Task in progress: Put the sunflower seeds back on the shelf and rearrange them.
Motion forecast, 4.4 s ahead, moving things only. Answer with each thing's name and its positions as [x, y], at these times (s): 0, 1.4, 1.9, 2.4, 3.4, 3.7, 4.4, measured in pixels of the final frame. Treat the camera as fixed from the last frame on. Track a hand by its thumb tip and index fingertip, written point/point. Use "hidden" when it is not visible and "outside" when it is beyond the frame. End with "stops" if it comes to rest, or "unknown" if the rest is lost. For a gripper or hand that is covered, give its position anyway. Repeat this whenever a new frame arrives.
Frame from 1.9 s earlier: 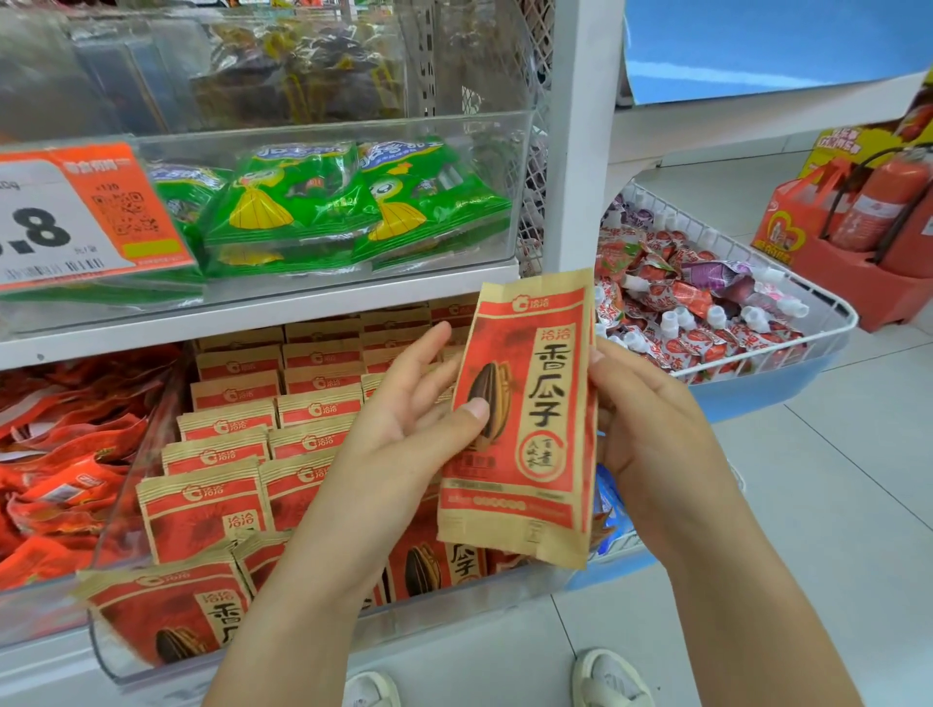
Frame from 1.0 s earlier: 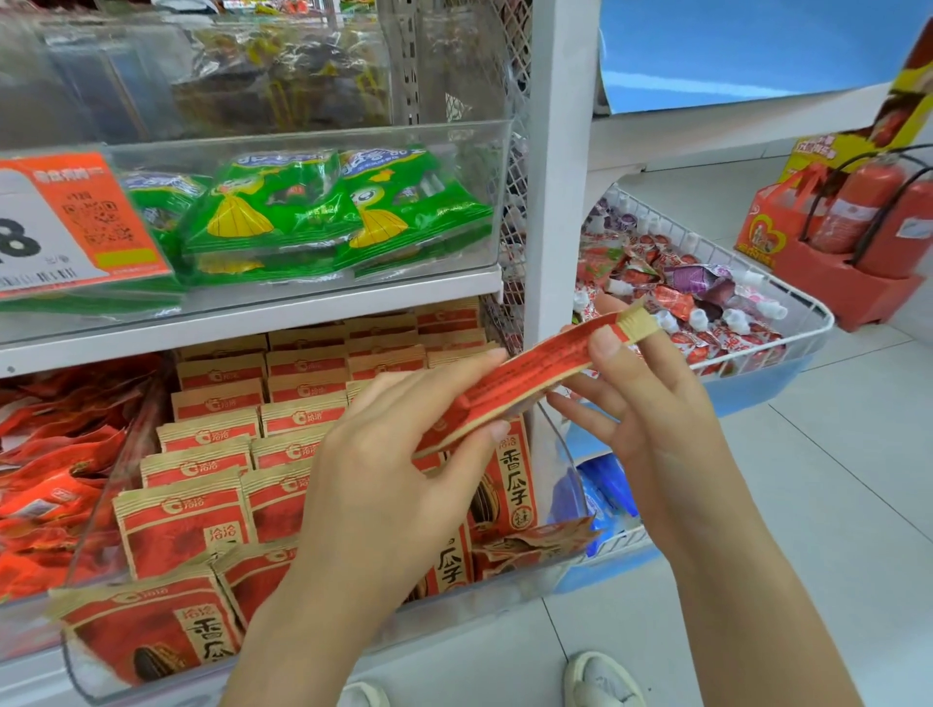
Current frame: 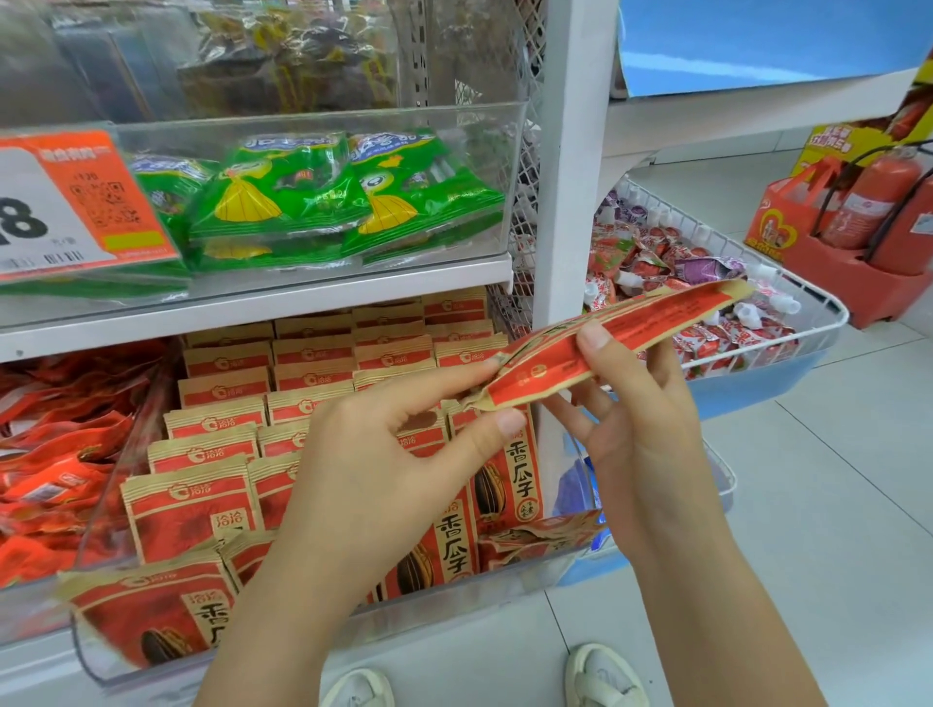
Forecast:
red and tan sunflower seed packet: [609, 341] [557, 344] [573, 341] [569, 352] [490, 428] [498, 428] [560, 326]
left hand: [539, 412]/[522, 369] [498, 424]/[476, 344] [477, 399]/[470, 405] [449, 397]/[465, 410] [469, 333]/[471, 354] [469, 328]/[480, 356] [479, 369]/[453, 347]
right hand: [579, 340]/[589, 290] [596, 342]/[560, 327] [587, 341]/[567, 331] [576, 338]/[558, 336] [507, 407]/[461, 375] [513, 410]/[473, 381] [589, 353]/[570, 308]

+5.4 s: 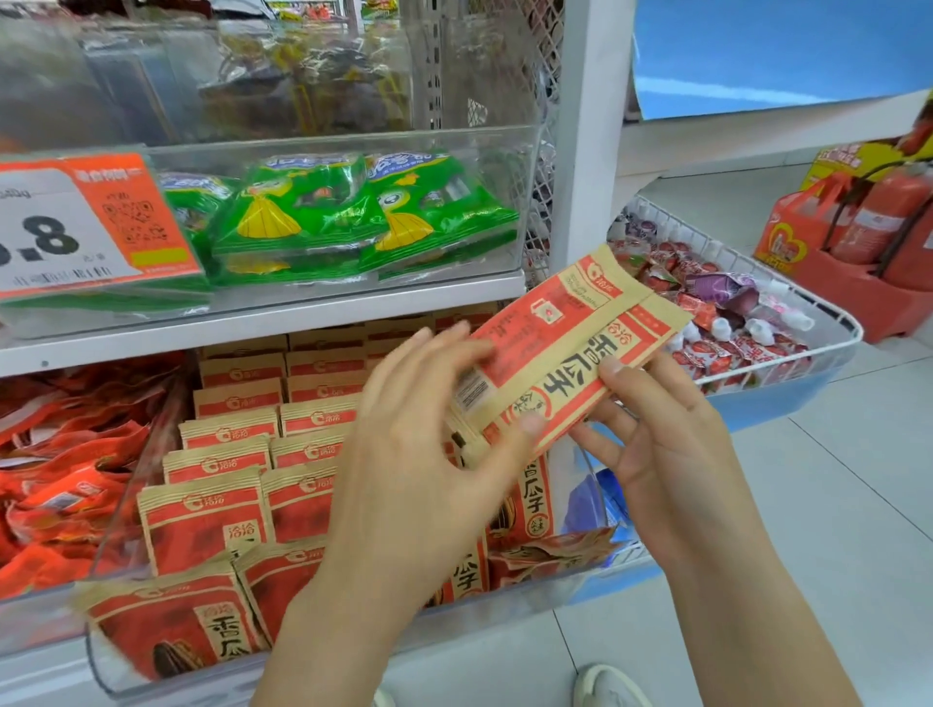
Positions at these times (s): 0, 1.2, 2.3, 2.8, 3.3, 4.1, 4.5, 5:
red and tan sunflower seed packet: [561, 354] [722, 296] [493, 386] [483, 400] [478, 372] stops
red and tan sunflower seed packet: hidden hidden [500, 440] [500, 440] [500, 440] [525, 395] [599, 295] [505, 380]
left hand: [541, 416]/[500, 340] [515, 346]/[476, 332] [472, 372]/[461, 384] [471, 385]/[450, 401] [477, 361]/[443, 327] [527, 358]/[531, 385] [559, 230]/[552, 194] [468, 367]/[494, 341]
right hand: [602, 371]/[589, 347] [753, 310]/[745, 298] [524, 366]/[512, 359] [522, 409]/[518, 367] [545, 421]/[546, 435] [547, 379]/[561, 371] [618, 327]/[614, 287] [552, 342]/[520, 390]

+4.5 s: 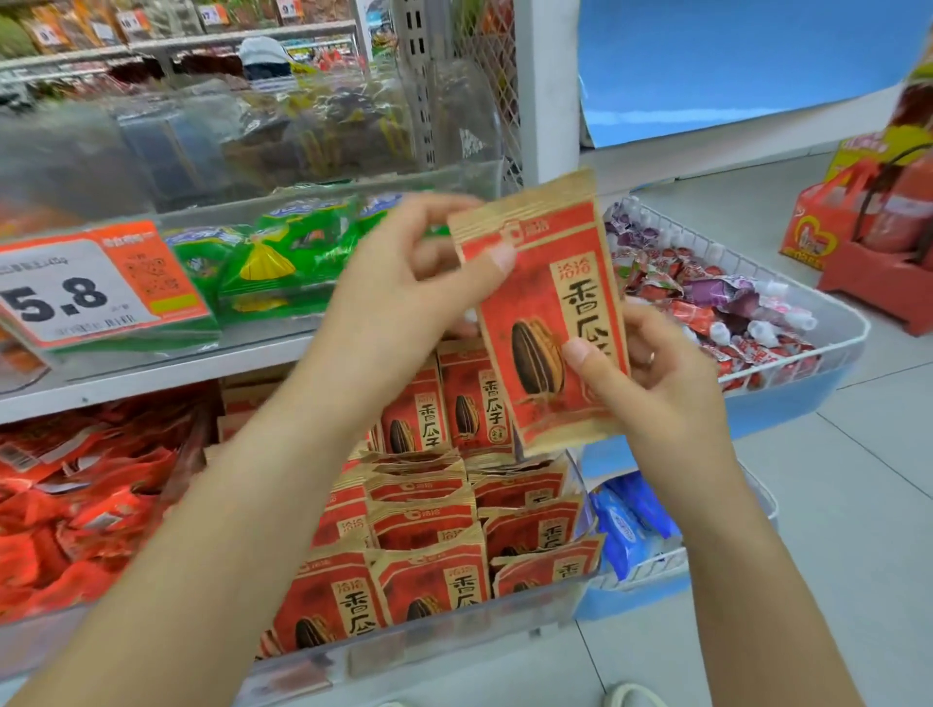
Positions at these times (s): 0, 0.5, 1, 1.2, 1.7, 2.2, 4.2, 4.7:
red and tan sunflower seed packet: [547, 318] [467, 399] [429, 430] [432, 429] [461, 410] [513, 482] [427, 482] [433, 422]
left hand: [510, 260]/[504, 228] [437, 388]/[466, 362] [401, 401]/[436, 398] [407, 399]/[440, 397] [459, 455]/[452, 379] [490, 504]/[521, 428] unknown
right hand: [574, 345]/[575, 307] [514, 362]/[491, 407] [507, 391]/[466, 418] [502, 396]/[462, 415] [470, 466]/[481, 386] [566, 413]/[543, 352] [541, 373]/[535, 390] [455, 441]/[457, 433]

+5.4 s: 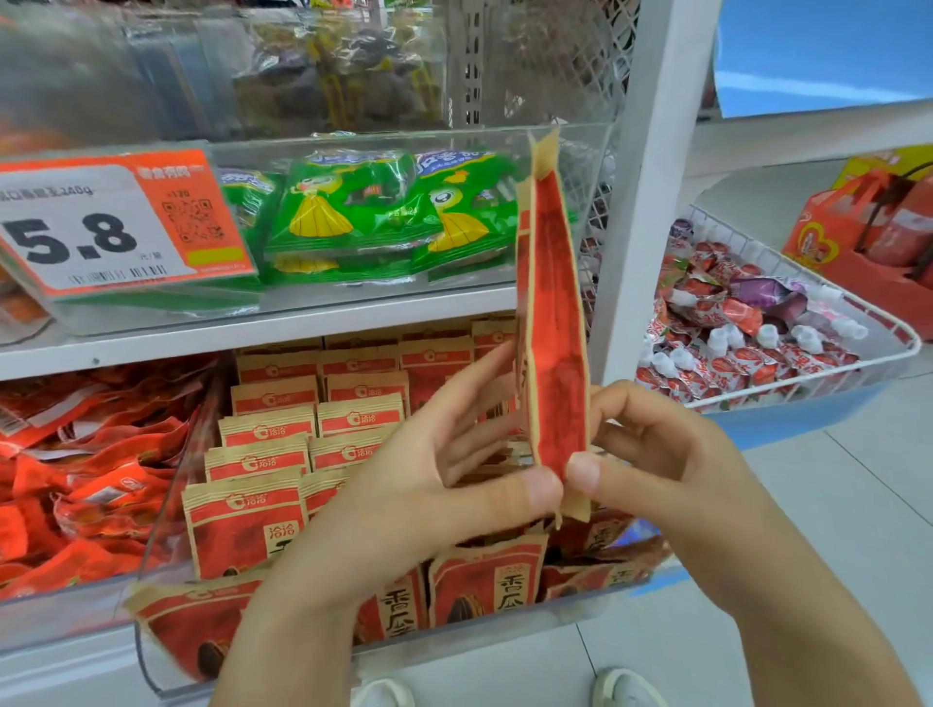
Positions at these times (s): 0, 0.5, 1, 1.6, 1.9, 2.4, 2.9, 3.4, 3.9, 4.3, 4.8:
red and tan sunflower seed packet: [553, 328] [578, 327] [583, 334] [602, 359] [604, 379] [538, 405] [539, 418] [549, 414] [607, 336] [620, 335] [626, 329]
left hand: [569, 497]/[518, 351] [562, 521]/[536, 356] [528, 500]/[529, 370] [524, 414]/[548, 407] [528, 434]/[553, 407] [596, 348]/[502, 251] [526, 325]/[458, 248] [545, 319]/[504, 256] [551, 390]/[568, 341] [586, 414]/[569, 319] [555, 410]/[569, 425]
right hand: [573, 481]/[578, 467] [586, 484]/[577, 457] [627, 415]/[572, 334] [608, 410]/[603, 361] [670, 358]/[623, 355] [587, 392]/[552, 334] [586, 401]/[539, 360] [605, 377]/[562, 349] [621, 368]/[603, 327] [627, 374]/[622, 323] [617, 375]/[618, 324]

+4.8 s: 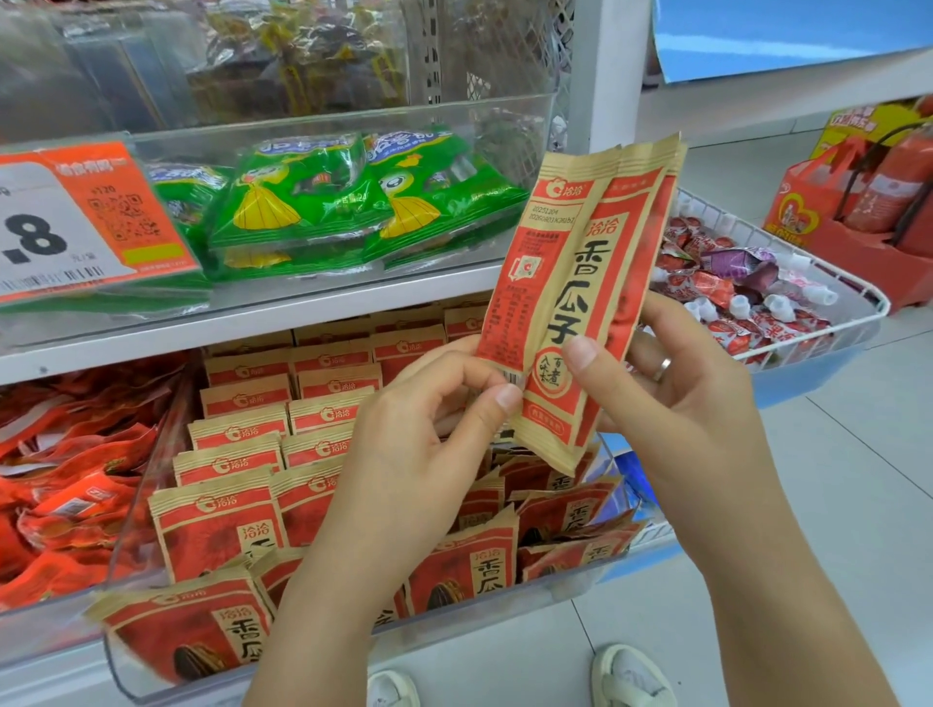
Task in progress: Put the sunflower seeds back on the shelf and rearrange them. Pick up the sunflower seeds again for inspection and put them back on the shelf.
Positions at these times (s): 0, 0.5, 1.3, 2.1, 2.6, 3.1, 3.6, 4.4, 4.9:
red and tan sunflower seed packet: [577, 303] [623, 270] [585, 281] [546, 397] [568, 408] [529, 356] [544, 369] [501, 319] [514, 384]
left hand: [515, 391]/[528, 405] [556, 390]/[556, 409] [546, 414]/[553, 434] [560, 415]/[537, 371] [582, 403]/[572, 375] [453, 522]/[581, 330] [486, 292]/[525, 316] [471, 345]/[465, 306] [496, 370]/[505, 368]
right hand: [567, 350]/[569, 299] [607, 364]/[584, 272] [582, 375]/[568, 280] [679, 306]/[593, 288] [636, 318]/[609, 296] [589, 324]/[599, 281] [575, 376]/[555, 355] [565, 336]/[552, 292] [566, 385]/[562, 344]

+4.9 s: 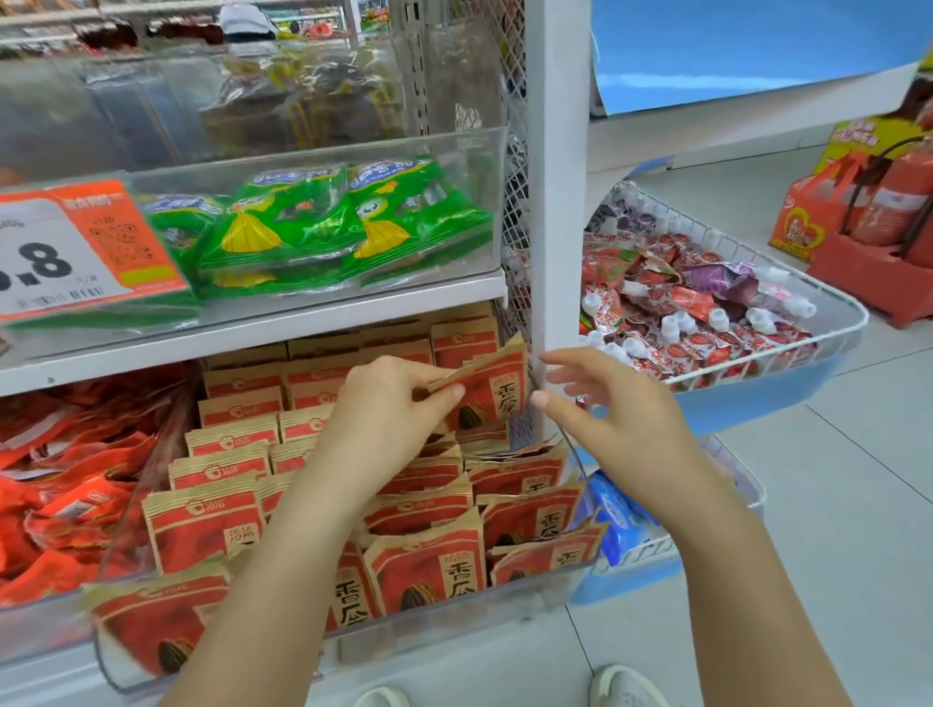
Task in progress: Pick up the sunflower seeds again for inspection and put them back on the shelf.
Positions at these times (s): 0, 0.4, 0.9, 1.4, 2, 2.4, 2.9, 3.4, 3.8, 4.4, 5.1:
red and tan sunflower seed packet: [484, 394] [480, 406] [480, 395] [487, 370] [487, 370] [487, 370] hidden hidden hidden hidden hidden
red and tan sunflower seed packet: hidden hidden [514, 456] [514, 456] [518, 438] [547, 349] [467, 441] [428, 457] [417, 462] [434, 498] [344, 495]
left hand: [468, 380]/[478, 379] [458, 389]/[446, 393] [469, 372]/[444, 332] [545, 414]/[495, 439] [516, 396]/[513, 399] [520, 257]/[511, 245] [435, 414]/[462, 387] [398, 459]/[421, 397] [389, 471]/[416, 427] [374, 476]/[381, 397] [356, 516]/[368, 388]
right hand: [533, 394]/[531, 356] [531, 401]/[533, 379] [579, 397]/[576, 393] [574, 403]/[569, 406] [574, 395]/[567, 401] [566, 376]/[545, 342] [498, 379]/[491, 421] [500, 393]/[493, 454] [469, 405]/[462, 463] [495, 403]/[482, 411] [453, 387]/[439, 394]

